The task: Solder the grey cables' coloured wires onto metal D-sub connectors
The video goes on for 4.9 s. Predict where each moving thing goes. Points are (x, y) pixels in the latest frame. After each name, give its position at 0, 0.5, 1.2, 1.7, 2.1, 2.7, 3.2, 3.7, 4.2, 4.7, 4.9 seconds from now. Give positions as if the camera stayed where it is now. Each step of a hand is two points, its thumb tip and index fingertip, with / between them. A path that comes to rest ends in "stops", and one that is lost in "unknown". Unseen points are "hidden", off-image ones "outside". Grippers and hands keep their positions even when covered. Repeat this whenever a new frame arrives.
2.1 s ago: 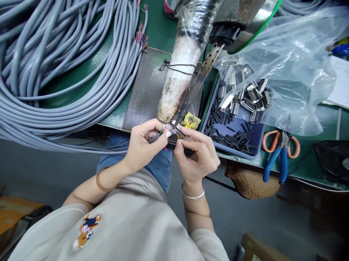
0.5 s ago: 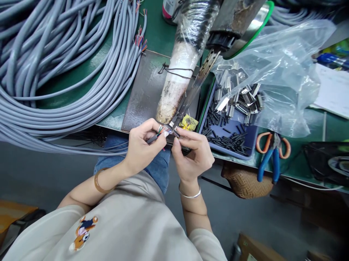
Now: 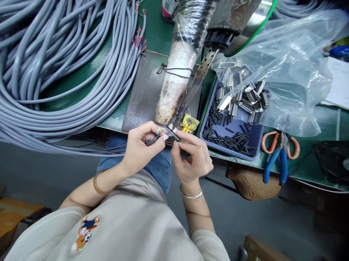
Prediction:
metal D-sub connector: (173, 133) (172, 130) (171, 132) (175, 150) (172, 151) (173, 151) (173, 149) (171, 149) (169, 141) (171, 133) (174, 132)
grey cable with coloured wires: (152, 141) (152, 141) (151, 141) (149, 146) (145, 149) (150, 158) (150, 155) (148, 154) (147, 148) (150, 143) (152, 141)
thin silver solder wire: hidden hidden hidden hidden hidden (196, 138) (195, 137) (198, 133) (196, 127) (193, 118) (193, 116)
left hand: (172, 138)/(162, 140) (170, 137)/(162, 140) (171, 138)/(161, 141) (172, 142)/(162, 141) (166, 146)/(157, 145) (167, 158)/(170, 156) (167, 158)/(171, 154) (175, 159)/(160, 151) (171, 151)/(155, 144) (169, 139)/(159, 139) (169, 137)/(160, 139)
right hand: (173, 141)/(174, 146) (172, 139)/(173, 144) (170, 143)/(170, 147) (180, 147)/(185, 154) (179, 145)/(182, 152) (175, 155)/(173, 149) (169, 156)/(168, 155) (174, 154)/(173, 149) (197, 154)/(204, 153) (174, 143)/(174, 147) (176, 141)/(177, 146)

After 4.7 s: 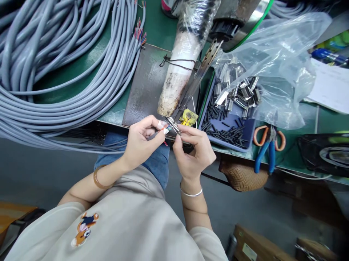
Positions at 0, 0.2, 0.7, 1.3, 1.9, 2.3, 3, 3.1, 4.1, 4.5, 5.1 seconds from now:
thin silver solder wire: (194, 111) (194, 109) (194, 109) (193, 108) (195, 109) (192, 109) (211, 112) (206, 113) (196, 109) (193, 107) (191, 108)
left hand: (172, 131)/(161, 132) (171, 130)/(162, 132) (172, 129)/(164, 131) (176, 131)/(162, 131) (172, 128)/(163, 131) (172, 124)/(161, 130) (169, 140)/(165, 130) (164, 141)/(160, 138) (176, 132)/(163, 133) (175, 128)/(164, 130) (171, 128)/(164, 130)
right hand: (175, 136)/(176, 139) (177, 134)/(179, 138) (175, 134)/(177, 139) (177, 132)/(178, 136) (176, 132)/(177, 136) (176, 129)/(177, 133) (210, 150)/(214, 142) (207, 148)/(223, 147) (177, 137)/(178, 142) (175, 131)/(178, 137) (175, 130)/(177, 134)

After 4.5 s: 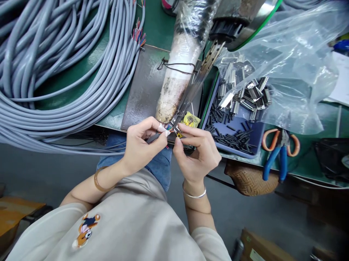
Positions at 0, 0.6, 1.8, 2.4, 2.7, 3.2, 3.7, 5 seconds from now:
metal D-sub connector: (175, 128) (175, 128) (173, 128) (171, 129) (183, 149) (179, 161) (170, 141) (173, 129)
grey cable with coloured wires: (153, 138) (152, 138) (152, 138) (151, 140) (154, 154) (151, 160) (151, 152) (151, 138)
left hand: (173, 134)/(162, 136) (169, 134)/(162, 136) (167, 133)/(162, 137) (172, 138)/(162, 138) (174, 155)/(171, 152) (170, 163)/(168, 166) (173, 159)/(164, 153) (167, 134)/(161, 138)
right hand: (175, 137)/(177, 143) (174, 136)/(175, 140) (173, 136)/(173, 139) (174, 141)/(175, 146) (179, 153)/(182, 156) (178, 153)/(182, 157) (170, 152)/(169, 151) (174, 138)/(175, 142)

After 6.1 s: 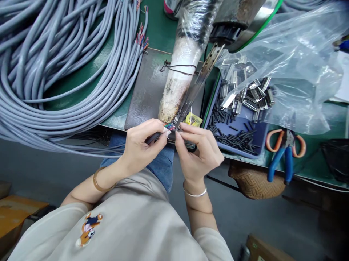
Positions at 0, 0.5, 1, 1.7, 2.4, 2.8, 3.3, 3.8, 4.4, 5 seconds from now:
metal D-sub connector: (176, 125) (175, 128) (179, 148) (197, 183) (176, 142) (178, 141) (179, 140) (179, 142) (170, 133) (171, 130)
grey cable with coloured wires: (153, 137) (154, 141) (151, 152) (171, 184) (151, 151) (154, 152) (154, 156) (156, 159) (151, 145) (150, 140)
thin silver solder wire: (191, 114) (193, 114) (205, 123) hidden hidden (198, 121) (198, 121) (197, 119) (196, 116) (205, 125)
small black heat-shrink sleeve: hidden hidden hidden hidden (179, 154) (175, 153) (170, 155) (174, 161) hidden hidden
left hand: (167, 133)/(167, 138) (168, 139)/(169, 139) (170, 153)/(162, 150) (178, 183)/(178, 187) (164, 152)/(159, 152) (166, 151)/(161, 155) (163, 154)/(169, 146) (171, 160)/(175, 161) (165, 145)/(160, 145) (167, 140)/(159, 139)
right hand: (177, 133)/(177, 135) (177, 137)/(177, 140) (208, 157)/(210, 158) (234, 128)/(232, 135) (185, 156)/(183, 154) (183, 153)/(178, 153) (170, 154)/(169, 157) (184, 147)/(181, 141) (197, 157)/(214, 138) (213, 163)/(236, 159)

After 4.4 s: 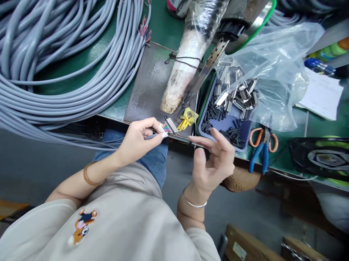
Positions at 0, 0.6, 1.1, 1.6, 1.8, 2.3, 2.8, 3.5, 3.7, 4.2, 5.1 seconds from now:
metal D-sub connector: (171, 125) (173, 121) (178, 118) (179, 120) (178, 118) (180, 118) (176, 120) (174, 120) (176, 118) (179, 117) (176, 132)
grey cable with coloured wires: (152, 136) (151, 131) (156, 127) (157, 126) (156, 126) (157, 125) (155, 130) (153, 130) (156, 128) (157, 125) (159, 143)
thin silver solder wire: (197, 109) (206, 116) hidden hidden hidden hidden hidden hidden hidden hidden hidden
left hand: (166, 136)/(161, 136) (168, 131)/(160, 130) (169, 123)/(166, 128) (169, 122)/(167, 126) (169, 122)/(166, 126) (170, 122)/(167, 126) (170, 127)/(166, 130) (168, 127)/(165, 128) (168, 125)/(167, 128) (171, 122)/(170, 126) (168, 139)/(170, 144)
right hand: (195, 147)/(213, 129) (211, 151)/(232, 145) (180, 129)/(182, 134) (180, 127)/(181, 132) (178, 126)/(179, 128) (178, 126)/(179, 131) (180, 128)/(180, 129) (176, 130)/(176, 132) (177, 128)/(178, 130) (178, 125)/(179, 124) unknown

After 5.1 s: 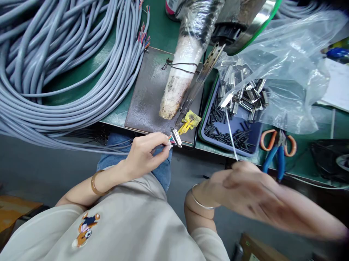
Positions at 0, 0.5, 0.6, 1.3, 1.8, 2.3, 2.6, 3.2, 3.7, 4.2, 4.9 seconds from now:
metal D-sub connector: (176, 137) (171, 152) (172, 156) hidden hidden hidden hidden hidden hidden hidden hidden
grey cable with coloured wires: (159, 149) (152, 163) (153, 166) hidden hidden hidden hidden hidden hidden hidden hidden
thin silver solder wire: hidden (200, 128) (200, 131) (216, 138) (217, 132) (217, 126) (222, 131) (228, 131) (237, 139) hidden hidden
bundle of grey cables: (92, 103) (92, 103) (92, 103) (82, 110) (77, 116) (79, 129) (78, 127) (89, 126) stops
grey cable with coloured wires: hidden hidden hidden hidden hidden hidden hidden (111, 100) (181, 165) (154, 143) (154, 141)
left hand: (168, 145)/(170, 150) (164, 159)/(165, 164) (162, 162)/(165, 166) (132, 108)/(127, 84) (112, 106)/(101, 93) (89, 121)/(85, 117) (99, 109)/(93, 102) (122, 102)/(115, 104) (194, 172)/(193, 173) (174, 148)/(161, 141) (170, 139)/(161, 139)

